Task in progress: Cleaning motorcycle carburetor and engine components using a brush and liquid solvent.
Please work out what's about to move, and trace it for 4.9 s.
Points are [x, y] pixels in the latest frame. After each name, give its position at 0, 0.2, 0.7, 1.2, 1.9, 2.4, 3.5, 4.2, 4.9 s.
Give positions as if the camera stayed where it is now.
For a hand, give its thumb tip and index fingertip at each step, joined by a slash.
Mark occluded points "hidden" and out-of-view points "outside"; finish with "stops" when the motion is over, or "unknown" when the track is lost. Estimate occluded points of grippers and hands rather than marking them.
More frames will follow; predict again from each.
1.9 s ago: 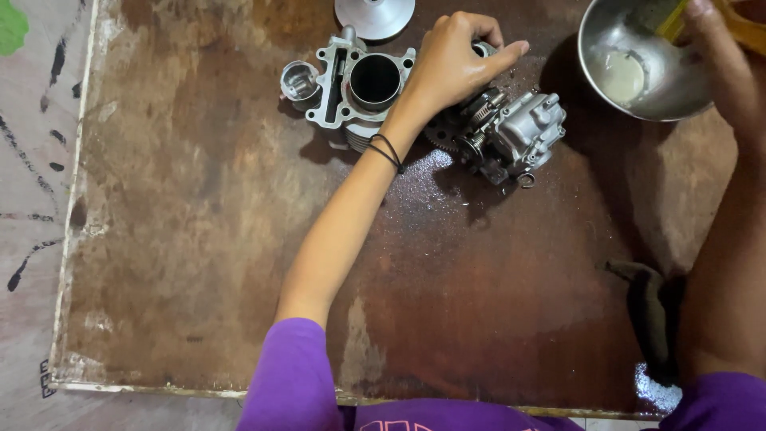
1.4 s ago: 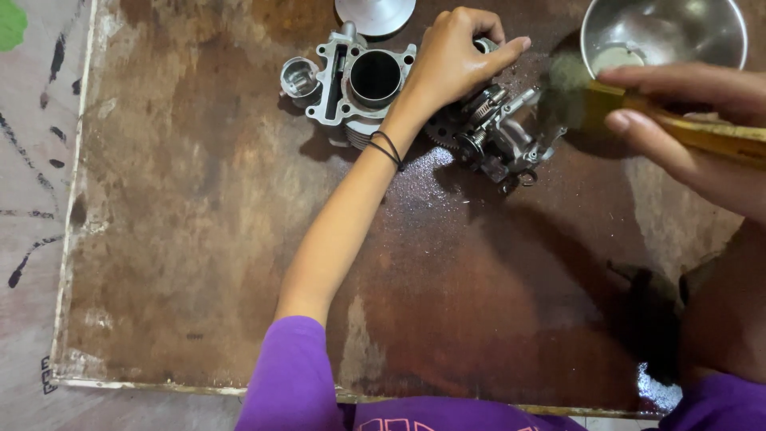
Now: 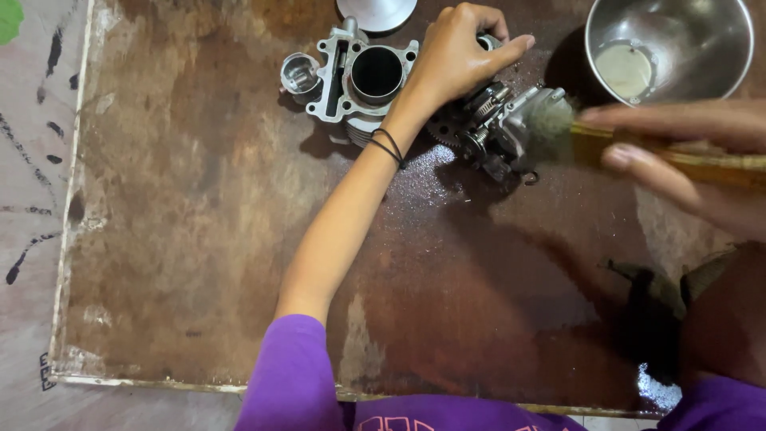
yellow paintbrush with red tip: [664, 153] [668, 147] [674, 125] [667, 144] [649, 144] [640, 101] [669, 127] [648, 146] [656, 147]
left hand: [529, 43]/[496, 46] [528, 43]/[495, 49] [531, 43]/[496, 47] [531, 44]/[498, 43] [532, 41]/[497, 48] [537, 13]/[521, 39] [531, 31]/[508, 46] [509, 43]/[496, 41] [494, 45]/[503, 39]
right hand: [597, 159]/[577, 127] [617, 127]/[600, 92] [628, 115]/[617, 79] [605, 152]/[581, 120] [594, 116]/[583, 68] [588, 114]/[609, 91] [654, 146]/[636, 108] [612, 139]/[597, 116] [599, 158]/[576, 131]

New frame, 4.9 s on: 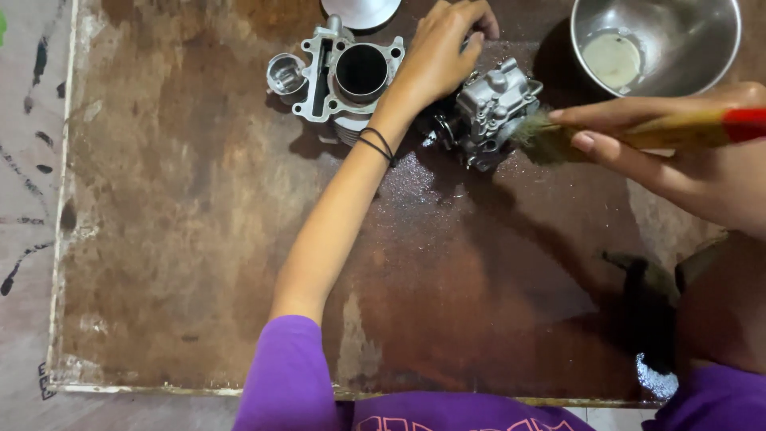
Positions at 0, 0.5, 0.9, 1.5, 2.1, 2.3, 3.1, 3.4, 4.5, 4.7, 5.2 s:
yellow paintbrush with red tip: [640, 134] [589, 168] [588, 150] [743, 18] [683, 28] [689, 43] [600, 196] [585, 191] [613, 172] [629, 162] [630, 162]
grey metal carburetor: [492, 110] [497, 112] [492, 116] [506, 116] [493, 164] [491, 167] [480, 167] stops
left hand: [480, 39]/[488, 32] [527, 37]/[536, 43] [454, 187]/[537, 77] [521, 165]/[523, 70] [507, 208]/[494, 131] [499, 209]/[489, 139] [482, 208]/[458, 112] [481, 209]/[465, 117] [478, 207]/[469, 122] stops
right hand: [584, 147]/[561, 122] [566, 192]/[544, 171] [587, 178]/[554, 160] [685, 50]/[678, 38] [649, 39]/[651, 32] [673, 48]/[662, 46] [542, 191]/[524, 157] [523, 154]/[525, 138] [554, 172]/[535, 150] [564, 195]/[541, 178] [580, 164]/[564, 155]

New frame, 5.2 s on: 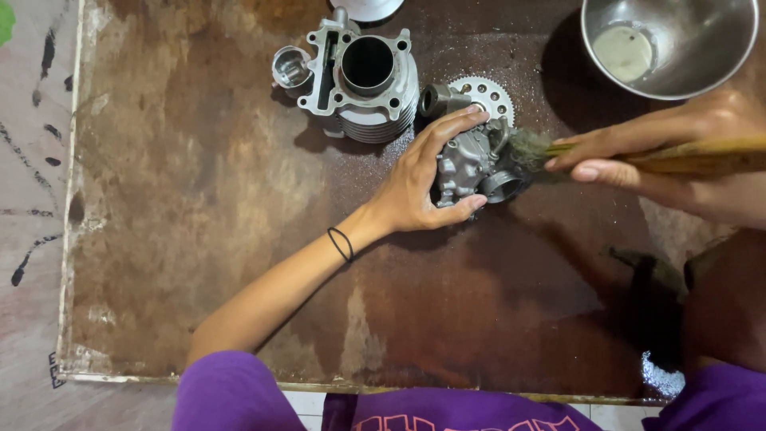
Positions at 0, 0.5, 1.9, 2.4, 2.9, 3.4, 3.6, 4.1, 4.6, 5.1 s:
yellow paintbrush with red tip: [634, 158] [622, 126] [551, 158] [571, 139] [521, 92] [527, 94] [501, 130] [548, 79] [545, 70] [551, 69]
left hand: [481, 202]/[474, 116] [479, 204]/[474, 118] [481, 207]/[457, 114] [478, 208]/[452, 105] [479, 206]/[466, 112] [479, 207]/[455, 104] stops
right hand: [583, 160]/[567, 151] [573, 132]/[590, 92] [493, 159]/[514, 125] [514, 147]/[537, 111] [491, 121]/[500, 91] [496, 135]/[498, 114] [490, 128]/[498, 94] [529, 111]/[526, 80] [526, 89]/[527, 62] [530, 90]/[537, 61]

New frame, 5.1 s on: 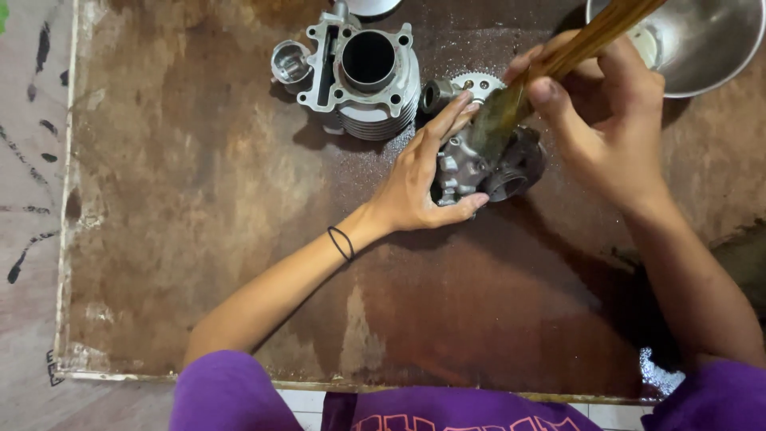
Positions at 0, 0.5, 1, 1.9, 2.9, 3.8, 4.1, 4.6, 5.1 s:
yellow paintbrush with red tip: [554, 65] [552, 68] [550, 61] [563, 69] [553, 113] [567, 70] [567, 71] [574, 72] [585, 97]
left hand: [483, 203]/[460, 98] [481, 203]/[459, 97] [482, 202]/[470, 103] [478, 205]/[465, 111] [481, 205]/[465, 116] [482, 202]/[469, 109] stops
right hand: [533, 87]/[540, 57] [536, 80]/[548, 46] [538, 78]/[542, 53] [512, 101]/[527, 67] [507, 106]/[522, 86] [548, 76]/[549, 62] [559, 72]/[562, 62] [556, 85]/[551, 72] [545, 111]/[555, 91]

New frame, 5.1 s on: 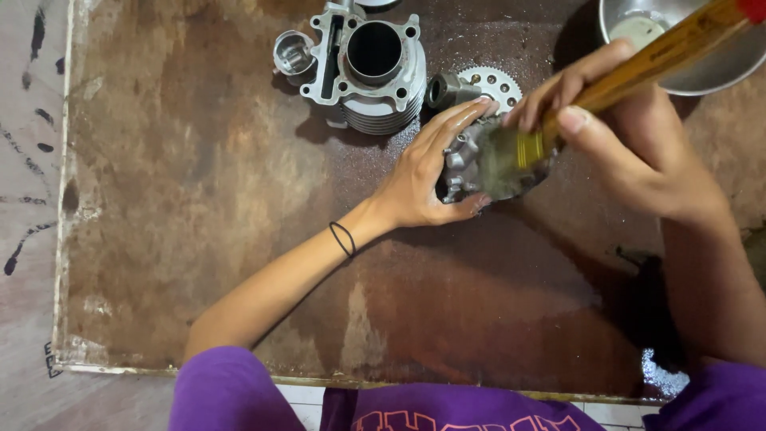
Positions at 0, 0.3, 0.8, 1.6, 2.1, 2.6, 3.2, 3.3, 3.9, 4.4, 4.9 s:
yellow paintbrush with red tip: [604, 93] [605, 92] [589, 66] [592, 63] [592, 58] [604, 86] [587, 110] [580, 121] [564, 150] [561, 156] [568, 140]
left hand: [488, 201]/[482, 105] [487, 201]/[483, 106] [488, 201]/[464, 97] [488, 200]/[474, 99] [489, 198]/[477, 99] [489, 201]/[477, 101] [491, 202]/[477, 102] [490, 203]/[474, 105] [489, 202]/[477, 105] [494, 203]/[480, 104] [494, 202]/[482, 102]
right hand: [561, 107]/[572, 87] [560, 113]/[571, 90] [564, 83]/[565, 69] [569, 65]/[570, 60] [565, 72]/[569, 61] [555, 102]/[573, 73] [544, 112]/[554, 88] [526, 131]/[535, 117] [515, 148]/[526, 122] [508, 164]/[524, 137] [519, 145]/[536, 119]

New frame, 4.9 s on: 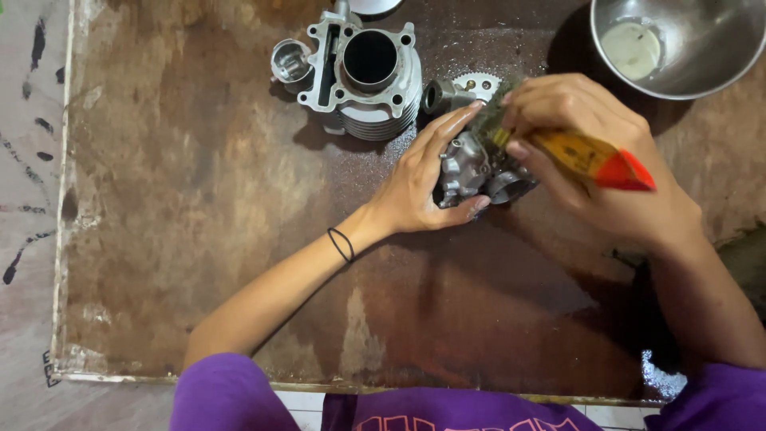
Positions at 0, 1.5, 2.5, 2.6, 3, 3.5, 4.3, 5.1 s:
yellow paintbrush with red tip: [553, 145] [555, 160] [580, 85] [563, 92] [604, 54] [633, 61] [619, 91] [726, 13]
right hand: [506, 150]/[521, 125] [513, 143]/[521, 129] [535, 95]/[552, 78] [522, 101]/[542, 87] [570, 61]/[583, 44] [613, 65]/[621, 49] [570, 100]/[562, 92] [699, 60]/[690, 58]

